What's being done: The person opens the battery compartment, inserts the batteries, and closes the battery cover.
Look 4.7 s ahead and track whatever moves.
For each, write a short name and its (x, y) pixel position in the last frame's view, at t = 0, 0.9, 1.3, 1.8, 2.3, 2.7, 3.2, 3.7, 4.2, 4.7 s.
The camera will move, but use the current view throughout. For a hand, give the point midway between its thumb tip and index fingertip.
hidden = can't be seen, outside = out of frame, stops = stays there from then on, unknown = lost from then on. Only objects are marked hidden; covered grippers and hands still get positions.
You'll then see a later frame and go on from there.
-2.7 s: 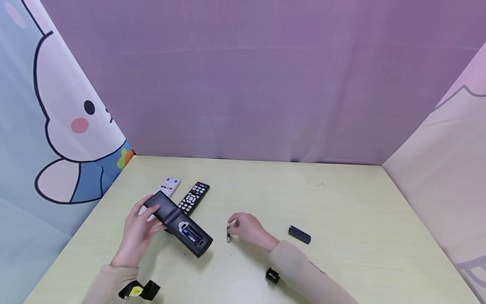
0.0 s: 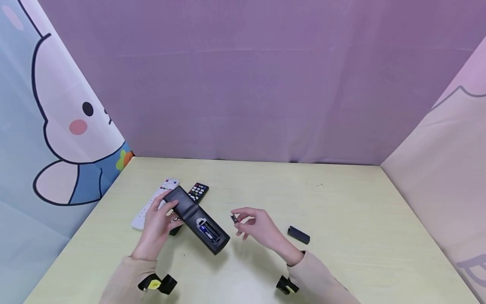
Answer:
black remote control: (197, 220) (209, 216) (211, 215) (213, 215) (213, 217) (214, 218) (216, 220) (216, 221) stops
small battery: (235, 220) (237, 226) (234, 227) (233, 229) (232, 230) (230, 229) (230, 231) (230, 233) (232, 233) (234, 236)
left hand: (172, 197) (185, 193) (187, 193) (190, 193) (189, 195) (191, 194) (193, 195) stops
right hand: (231, 219) (232, 226) (230, 230) (231, 232) (229, 235) (235, 237) (234, 237) (232, 240) (234, 239) (240, 235)

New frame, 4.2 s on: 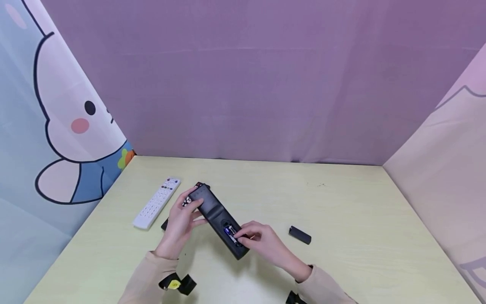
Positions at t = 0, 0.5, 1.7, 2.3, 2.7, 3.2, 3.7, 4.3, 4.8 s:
black battery cover: (300, 235) (300, 235) (300, 235) (298, 230) (297, 231) (296, 230) (291, 226) (281, 226) (273, 226)
right hand: (235, 239) (241, 234) (282, 226) (291, 230) (292, 233) (292, 231) (285, 221) (276, 220) (269, 220)

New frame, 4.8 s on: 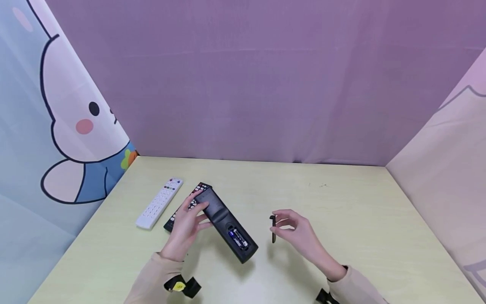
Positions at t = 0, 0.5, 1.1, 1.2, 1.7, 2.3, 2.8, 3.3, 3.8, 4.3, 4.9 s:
black battery cover: (273, 229) (264, 229) (254, 227) (254, 227) (253, 228) (254, 232) (251, 233) (249, 235) stops
right hand: (271, 222) (263, 223) (252, 226) (251, 226) (249, 227) (246, 229) (241, 230) (240, 232) (240, 232) (239, 239) (241, 239)

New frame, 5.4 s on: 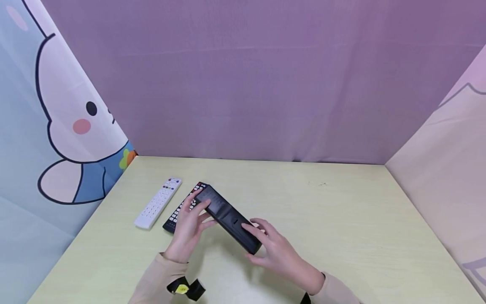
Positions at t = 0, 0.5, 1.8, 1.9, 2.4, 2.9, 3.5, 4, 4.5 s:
black remote control: (229, 220) (227, 219) (231, 221) (231, 222) (228, 222) (219, 223) (211, 226) stops
left hand: (203, 196) (201, 196) (211, 200) (211, 200) (214, 197) (216, 196) (216, 199) stops
right hand: (243, 241) (245, 243) (247, 238) (246, 239) (247, 244) (265, 238) (291, 230) (297, 229) (299, 230)

